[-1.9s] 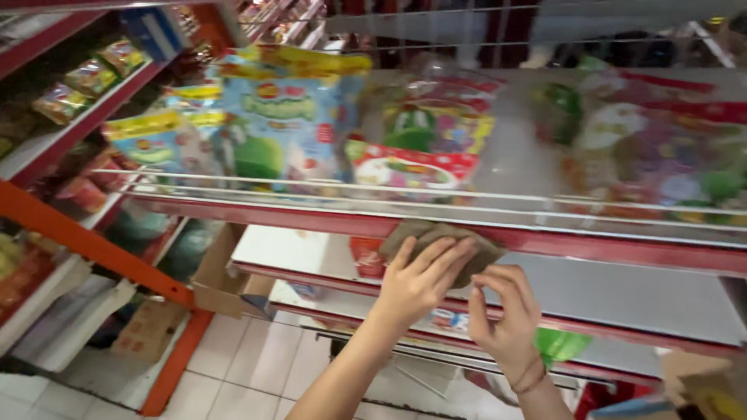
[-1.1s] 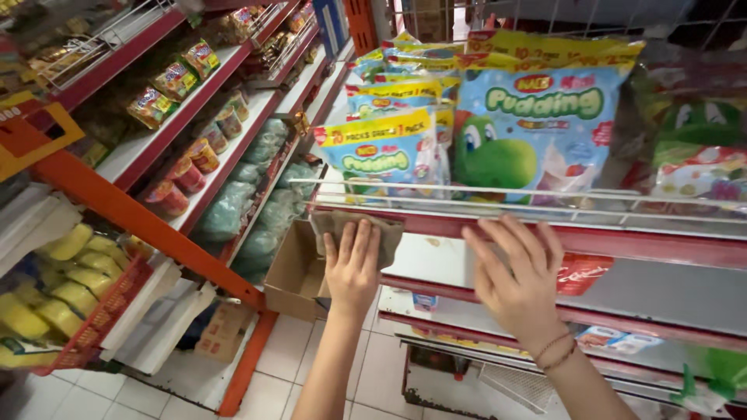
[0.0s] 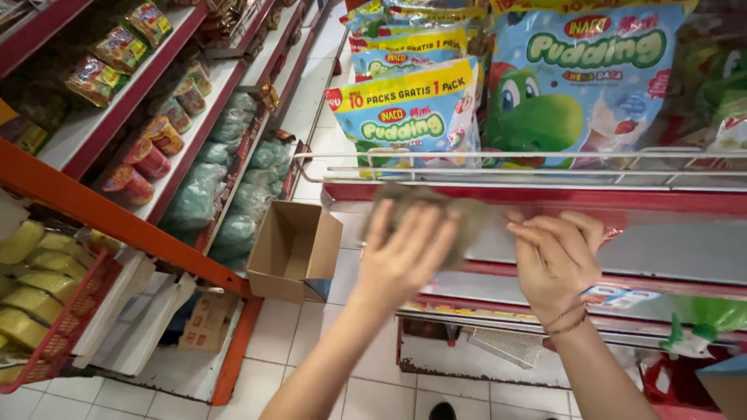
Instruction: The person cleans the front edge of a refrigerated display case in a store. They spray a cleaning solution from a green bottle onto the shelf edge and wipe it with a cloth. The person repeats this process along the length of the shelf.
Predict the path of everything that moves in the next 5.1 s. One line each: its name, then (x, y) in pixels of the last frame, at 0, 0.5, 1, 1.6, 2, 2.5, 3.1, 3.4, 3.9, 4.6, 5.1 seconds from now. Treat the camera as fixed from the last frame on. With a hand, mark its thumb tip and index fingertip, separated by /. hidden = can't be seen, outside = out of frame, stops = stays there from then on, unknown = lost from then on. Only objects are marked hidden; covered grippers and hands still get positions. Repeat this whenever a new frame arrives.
olive-brown cloth: (426, 222) (481, 227) (445, 220) (657, 214) outside outside outside outside outside (634, 229) (362, 203)
left hand: (437, 238)/(449, 211) (496, 243)/(509, 214) (485, 242)/(487, 205) (705, 225)/(741, 204) outside outside outside outside outside (648, 257)/(684, 223) (387, 221)/(382, 191)
right hand: (520, 227)/(516, 228) (528, 239)/(531, 233) (537, 227)/(551, 214) outside outside outside outside outside outside outside (515, 270)/(519, 259)

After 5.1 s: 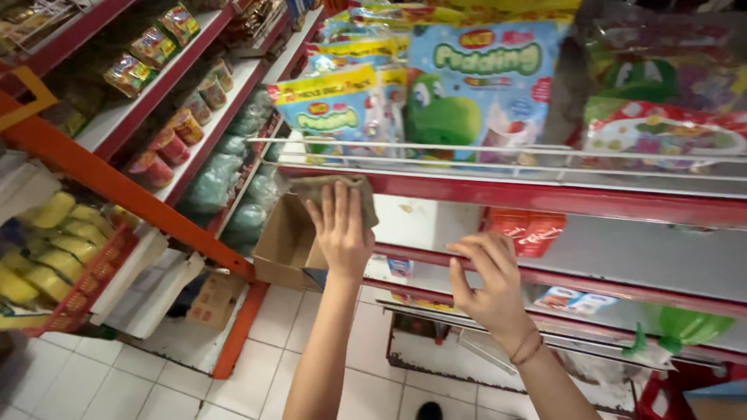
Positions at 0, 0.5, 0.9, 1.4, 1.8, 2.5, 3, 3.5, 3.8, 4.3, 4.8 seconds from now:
olive-brown cloth: (336, 198) (338, 251) (377, 258) (397, 267) (458, 273) (652, 329) outside outside (683, 321) (464, 282) (338, 273)
left hand: (359, 216)/(353, 188) (351, 262)/(330, 240) (399, 272)/(374, 245) (400, 283)/(415, 264) (458, 292)/(479, 276) (653, 347)/(700, 342) outside outside (695, 351)/(728, 332) (475, 309)/(500, 286) (341, 295)/(355, 270)
right hand: (454, 259)/(455, 249) (452, 274)/(450, 263) (467, 314)/(467, 304) (462, 315)/(460, 303) (492, 323)/(492, 311) (670, 394)/(673, 382) outside outside (725, 394)/(724, 383) (538, 320)/(536, 312) (459, 308)/(470, 274)

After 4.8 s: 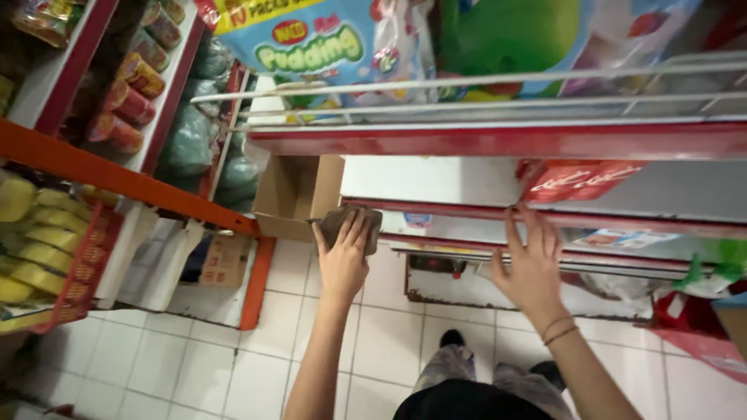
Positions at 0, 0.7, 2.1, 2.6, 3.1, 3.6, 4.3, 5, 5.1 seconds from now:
olive-brown cloth: (349, 228) (462, 214) (373, 217) (452, 223) (581, 238) outside outside outside outside
left hand: (357, 251)/(368, 221) (471, 243)/(487, 212) (389, 232)/(389, 206) (484, 241)/(478, 213) (614, 257)/(619, 223) outside outside outside outside
right hand: (496, 251)/(507, 213) (505, 254)/(510, 224) (498, 253)/(505, 223) (505, 254)/(510, 222) (657, 296)/(662, 274) outside outside outside outside

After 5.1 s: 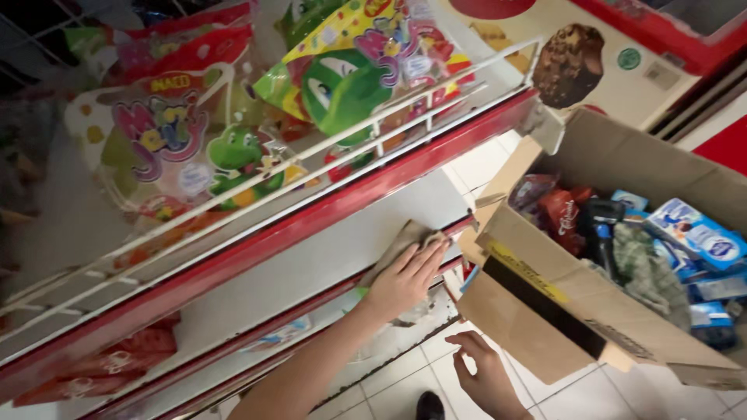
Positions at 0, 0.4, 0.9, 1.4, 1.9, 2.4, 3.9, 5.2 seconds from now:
olive-brown cloth: (409, 253) (421, 255) (298, 323) (162, 395) outside outside outside outside
green checked cloth: (645, 267) (645, 267) (645, 267) (645, 267) (645, 267) (645, 267) (645, 267) (698, 267)
left hand: (432, 275)/(443, 245) (437, 288)/(441, 264) (325, 344)/(327, 314) (188, 416)/(192, 385) outside outside (630, 336)/(639, 315) (735, 287)/outside
right hand: (457, 356)/(448, 340) (458, 319)/(457, 291) (362, 343)/(350, 315) (235, 412)/(222, 391) outside outside outside (725, 316)/(705, 302)

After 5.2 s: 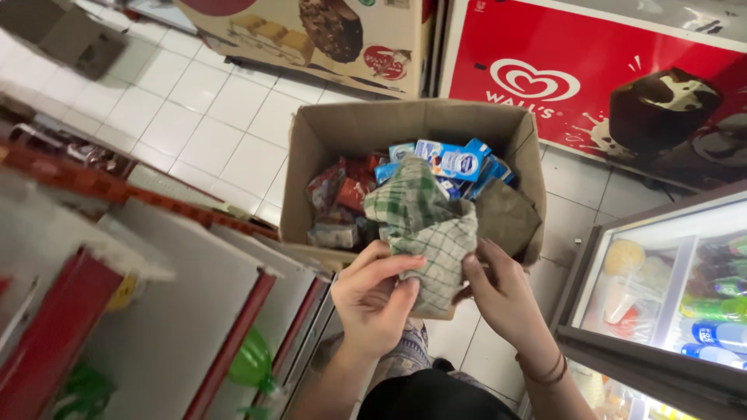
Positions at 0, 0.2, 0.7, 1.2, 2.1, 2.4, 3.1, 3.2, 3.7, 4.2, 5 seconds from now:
green checked cloth: (426, 231) (419, 275) (356, 415) outside (58, 198) (12, 277) outside outside outside outside outside
left hand: (413, 280)/(418, 257) (397, 330)/(386, 283) outside/(273, 404) outside (70, 224)/(20, 187) (38, 283)/outside outside outside outside outside outside
right hand: (468, 258)/(459, 244) (476, 265)/(457, 262) (401, 364)/(370, 361) outside (187, 307)/(163, 297) (206, 332)/(189, 324) outside outside outside outside outside

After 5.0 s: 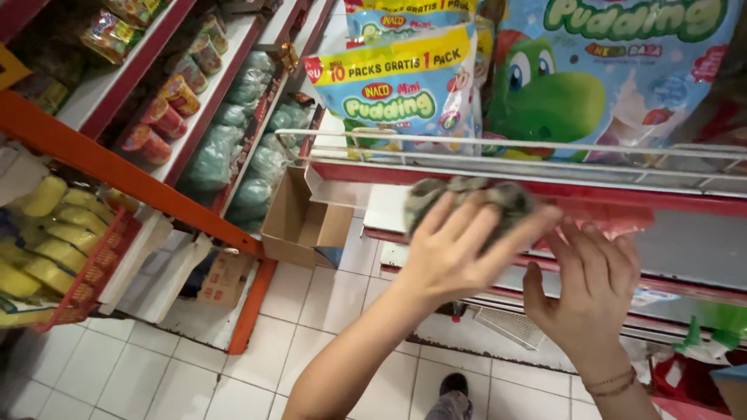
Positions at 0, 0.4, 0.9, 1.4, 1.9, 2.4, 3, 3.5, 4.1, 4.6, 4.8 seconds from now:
green checked cloth: (469, 210) (372, 196) (531, 206) (445, 192) (672, 213) outside outside outside hidden hidden hidden
left hand: (494, 243)/(523, 219) (413, 213)/(416, 188) (534, 266)/(569, 232) (472, 223)/(482, 200) (738, 247)/outside outside outside outside unknown
right hand: (537, 262)/(551, 232) (537, 259)/(553, 229) (531, 271)/(563, 235) (547, 256)/(564, 226) (729, 317)/(746, 309) outside outside outside outside unknown

